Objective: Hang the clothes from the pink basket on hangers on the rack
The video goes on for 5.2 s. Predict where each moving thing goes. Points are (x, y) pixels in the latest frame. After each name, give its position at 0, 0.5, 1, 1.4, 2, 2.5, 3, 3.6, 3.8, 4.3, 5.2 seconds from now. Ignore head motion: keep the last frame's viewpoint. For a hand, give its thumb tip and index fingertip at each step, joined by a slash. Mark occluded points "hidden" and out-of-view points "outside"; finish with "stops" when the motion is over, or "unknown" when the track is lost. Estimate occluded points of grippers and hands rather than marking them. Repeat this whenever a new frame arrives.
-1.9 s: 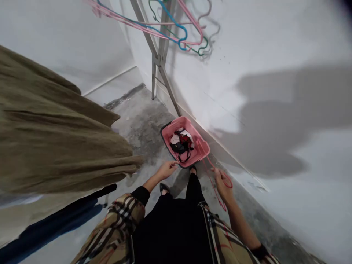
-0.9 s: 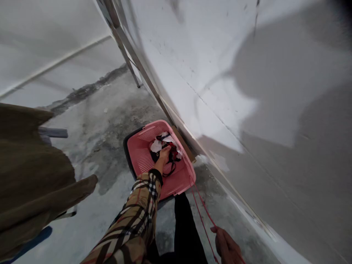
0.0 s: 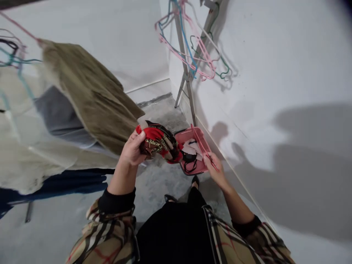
coral pink hanger: (210, 158) (152, 176) (160, 129) (155, 125) (148, 145) (176, 141) (178, 128) (188, 140) (190, 146) (184, 153) (155, 174)
red and black patterned top: (158, 141) (78, 201) (135, 183) (143, 170) (137, 190) (125, 203) (132, 188) (144, 182) (150, 187) (138, 191) (123, 212)
left hand: (145, 133)/(149, 128) (24, 178)/(53, 163) (115, 221)/(128, 205) (146, 191)/(152, 183) (132, 172)/(141, 164) (113, 168)/(120, 168) (113, 177)/(119, 175) (81, 168)/(87, 164) (104, 170)/(109, 164) (106, 168)/(106, 170) (118, 182)/(123, 171)
right hand: (205, 157)/(203, 156) (138, 174)/(143, 170) (147, 134)/(154, 134) (140, 128)/(155, 131) (127, 171)/(154, 151) (137, 168)/(141, 161) (145, 160)/(148, 159) (185, 150)/(185, 149) (188, 153)/(186, 149) (183, 155)/(189, 158) (148, 169)/(158, 171)

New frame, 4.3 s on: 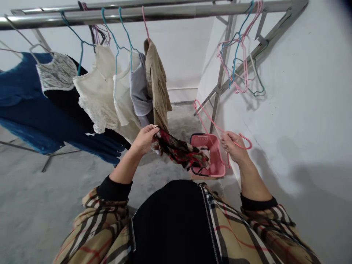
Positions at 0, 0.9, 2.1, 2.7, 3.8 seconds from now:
coral pink hanger: (221, 135) (202, 138) (175, 129) (179, 136) (204, 41)
red and black patterned top: (180, 151) (172, 156) (171, 154) (174, 154) (209, 126)
left hand: (161, 128)/(158, 131) (174, 137)/(174, 133) (145, 138)/(148, 135) (150, 143)/(152, 140) (159, 143)/(159, 135)
right hand: (222, 134)/(222, 141) (204, 130)/(201, 139) (205, 148)/(204, 149) (212, 146)/(211, 150) (255, 62)/(244, 75)

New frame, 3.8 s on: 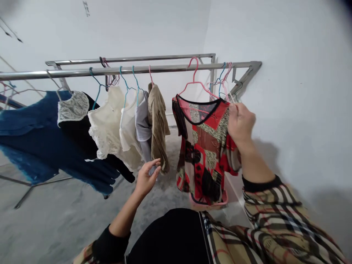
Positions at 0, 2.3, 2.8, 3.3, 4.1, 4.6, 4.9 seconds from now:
coral pink hanger: (195, 88) (177, 85) stops
red and black patterned top: (205, 150) (177, 122) stops
white top with blue trim: hidden (196, 171) (184, 168) (185, 166) (185, 160) (178, 160) (177, 172)
left hand: (159, 167)/(159, 160) (193, 169)/(198, 176) unknown
right hand: (232, 104)/(227, 110) (197, 175)/(199, 181) (203, 160)/(199, 159) (195, 146)/(190, 145) (199, 140)/(193, 134) (213, 147)/(206, 145) (213, 153)/(207, 156)

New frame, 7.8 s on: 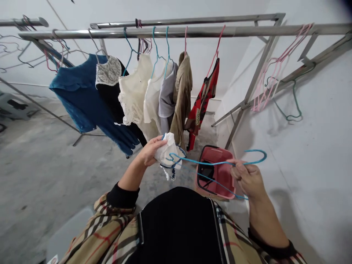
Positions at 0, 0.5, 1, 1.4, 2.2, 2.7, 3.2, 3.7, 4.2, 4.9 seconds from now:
white top with blue trim: (169, 154) (176, 153) (184, 160) (178, 159) (181, 162) (188, 155) (189, 159) (204, 153) (209, 153) (225, 164)
blue hanger: (220, 169) (203, 153) (209, 143) (206, 139) (200, 145) (184, 144) (186, 140) (205, 135) (235, 129) (234, 132)
left hand: (170, 141)/(171, 140) (181, 151)/(179, 152) (179, 147)/(180, 147) (176, 145)/(177, 144) (168, 146)/(170, 145) (158, 145)/(162, 142) (164, 142)/(165, 140) (165, 145)/(166, 136) (154, 132)/(155, 128) (177, 138)/(177, 130)
right hand: (235, 164)/(224, 163) (204, 152)/(199, 152) (206, 156)/(206, 149) (190, 171)/(187, 165) (192, 176)/(194, 173) (213, 165)/(214, 165) (217, 157)/(215, 149) (247, 160)/(242, 159) (260, 167)/(259, 164) (279, 172)/(276, 169)

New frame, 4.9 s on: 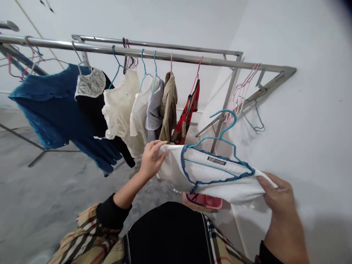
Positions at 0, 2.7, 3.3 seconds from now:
white top with blue trim: (213, 175) (91, 69) (91, 69)
blue hanger: (218, 144) (212, 88) (212, 88)
left hand: (167, 152)/(166, 144) (156, 176)/(157, 168) (127, 189)/(129, 180)
right hand: (256, 177)/(254, 175) (238, 110)/(253, 100) (159, 140)/(156, 135)

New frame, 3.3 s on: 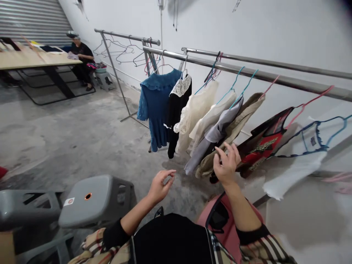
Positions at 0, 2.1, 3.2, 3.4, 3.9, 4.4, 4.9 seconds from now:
blue ruffled top: (156, 104) (156, 104) (145, 89) (144, 88) (136, 88) (139, 90) (140, 91)
left hand: (172, 178)/(175, 172) (136, 85)/(136, 84) (152, 85)/(153, 90) (150, 89)/(149, 90) (143, 87)/(146, 88) (142, 90)/(146, 90) (142, 86)/(144, 86)
right hand: (217, 154)/(215, 148) (170, 156)/(169, 158) (149, 93)/(152, 91) (148, 93)/(150, 91) (143, 83)/(145, 87) (146, 87)/(147, 87) (145, 86)/(148, 88)

